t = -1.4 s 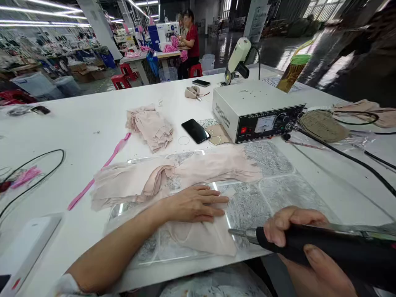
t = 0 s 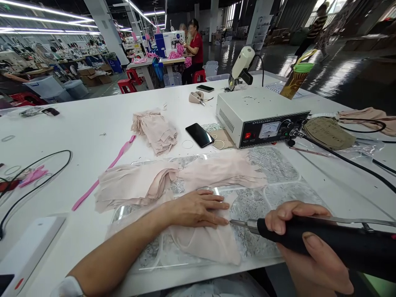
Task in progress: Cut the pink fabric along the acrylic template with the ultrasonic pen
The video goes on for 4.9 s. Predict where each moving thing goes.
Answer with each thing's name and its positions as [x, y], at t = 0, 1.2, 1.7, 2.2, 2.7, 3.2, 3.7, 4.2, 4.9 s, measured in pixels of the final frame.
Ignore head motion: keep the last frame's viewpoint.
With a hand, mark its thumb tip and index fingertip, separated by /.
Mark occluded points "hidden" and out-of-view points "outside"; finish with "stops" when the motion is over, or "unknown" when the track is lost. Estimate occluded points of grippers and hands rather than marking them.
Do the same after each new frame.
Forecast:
black ultrasonic cutting pen: [322, 238] [316, 230] [308, 225] [313, 223] [306, 218] [317, 221] [311, 229] [306, 235] [306, 235]
pale pink fabric piece: [204, 240] [204, 240] [204, 240] [204, 240] [204, 240] [204, 240] [204, 240] [204, 240] [205, 216]
left hand: [218, 227]/[227, 224] [217, 227]/[227, 225] [217, 227]/[226, 224] [217, 227]/[226, 225] [217, 227]/[226, 224] [217, 227]/[226, 225] [203, 218]/[205, 215] [145, 135]/[158, 142] [173, 215]/[178, 214]
right hand: [306, 228]/[300, 214] [296, 217]/[296, 210] [286, 216]/[286, 206] [293, 211]/[294, 206] [286, 207]/[285, 200] [293, 209]/[294, 202] unknown

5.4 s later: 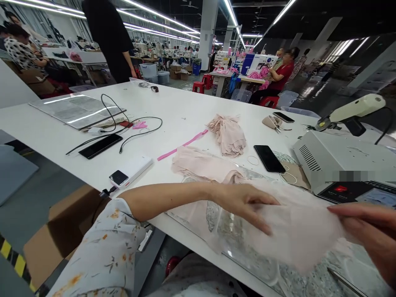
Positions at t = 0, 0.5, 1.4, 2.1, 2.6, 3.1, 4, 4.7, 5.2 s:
pale pink fabric piece: [288, 231] [206, 196] [188, 210] [188, 209] [197, 209] [198, 211] [197, 213] [202, 206] [211, 170]
left hand: [266, 235]/[282, 227] [186, 180]/[188, 186] [162, 194]/[166, 197] [163, 203]/[167, 206] [172, 202]/[177, 207] [168, 215]/[173, 221] [179, 235]/[176, 225] [169, 196]/[177, 195] [192, 157]/[189, 160]

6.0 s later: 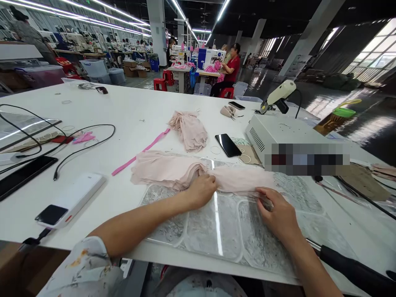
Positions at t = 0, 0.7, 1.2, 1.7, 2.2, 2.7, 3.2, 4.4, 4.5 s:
black ultrasonic cutting pen: [359, 272] [359, 272] [359, 272] [359, 272] outside outside outside outside outside
pale pink fabric piece: [238, 180] [222, 209] [229, 227] [227, 217] [224, 211] stops
left hand: [213, 186]/[214, 191] [204, 217]/[199, 227] [225, 238]/[234, 229] [239, 230]/[249, 227] [254, 246]/[271, 249] [255, 244]/[268, 248] [255, 246]/[266, 246] [255, 249]/[266, 243] [255, 250]/[266, 244]
right hand: [261, 196]/[257, 189] [267, 216]/[257, 209] [292, 251]/[268, 228] [320, 268]/[310, 256] outside outside outside outside outside

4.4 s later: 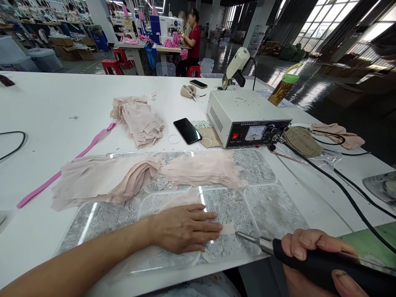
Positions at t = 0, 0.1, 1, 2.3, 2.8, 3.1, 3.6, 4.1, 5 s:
black ultrasonic cutting pen: [331, 266] [331, 265] [325, 259] [310, 251] [305, 252] [295, 251] [297, 249] [301, 263] [338, 289]
left hand: [206, 252]/[220, 238] [206, 252]/[220, 238] [205, 253]/[218, 237] [206, 254]/[215, 241] [206, 255]/[214, 241] [205, 255]/[213, 242] [205, 255]/[214, 242] [205, 256]/[214, 242] [205, 232]/[214, 224]
right hand: [338, 269]/[324, 251] [333, 267]/[323, 249] [329, 258]/[319, 248] [312, 250]/[309, 241] [307, 248]/[301, 238] [295, 240]/[289, 234] [292, 239]/[288, 234] [299, 256]/[291, 247] [308, 257]/[305, 250]

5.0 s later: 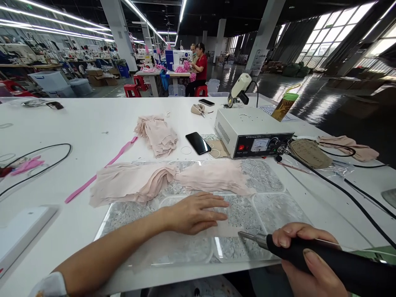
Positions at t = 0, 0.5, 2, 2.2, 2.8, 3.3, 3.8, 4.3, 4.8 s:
black ultrasonic cutting pen: [325, 259] [338, 230] [330, 224] [322, 226] [316, 223] [318, 222] [315, 225] [309, 223] [302, 224]
pale pink fabric piece: [192, 237] [192, 233] [195, 229] stops
left hand: [218, 226]/[226, 222] [213, 225]/[217, 226] [216, 215]/[218, 223] [216, 215]/[218, 224] [215, 214]/[217, 228] stops
right hand: [306, 243]/[304, 239] [306, 218]/[300, 210] [313, 220]/[302, 207] [307, 222]/[297, 212] [299, 220]/[290, 213] [307, 218]/[300, 210] [301, 221]/[294, 212] [297, 218]/[292, 213] [294, 220]/[287, 215]

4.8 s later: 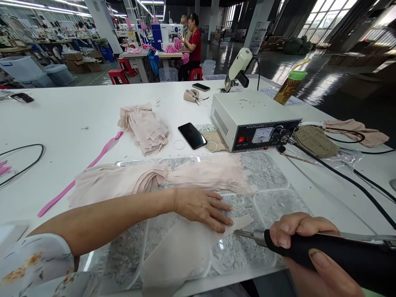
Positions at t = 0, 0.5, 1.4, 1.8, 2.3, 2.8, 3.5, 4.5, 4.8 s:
black ultrasonic cutting pen: [328, 252] [323, 251] [307, 258] [306, 260] [337, 254] outside [338, 248] [336, 247] [330, 244]
pale pink fabric piece: [190, 236] [190, 236] [190, 236] [190, 236] [190, 236] [211, 246] [209, 241] [204, 244] [208, 243]
left hand: [214, 221]/[215, 236] [213, 221]/[214, 235] [213, 221]/[213, 243] [214, 222]/[213, 243] [230, 207]/[238, 213] [215, 280]/[222, 258] [210, 249]/[216, 242] [219, 210]/[222, 212] [221, 218]/[225, 221]
right hand: [316, 246]/[304, 236] [307, 242]/[299, 237] [295, 253]/[287, 244] [286, 254]/[280, 246] [305, 236]/[302, 224] [363, 289]/[342, 253] [306, 231]/[304, 217] [304, 229]/[301, 214] [298, 226]/[298, 215]

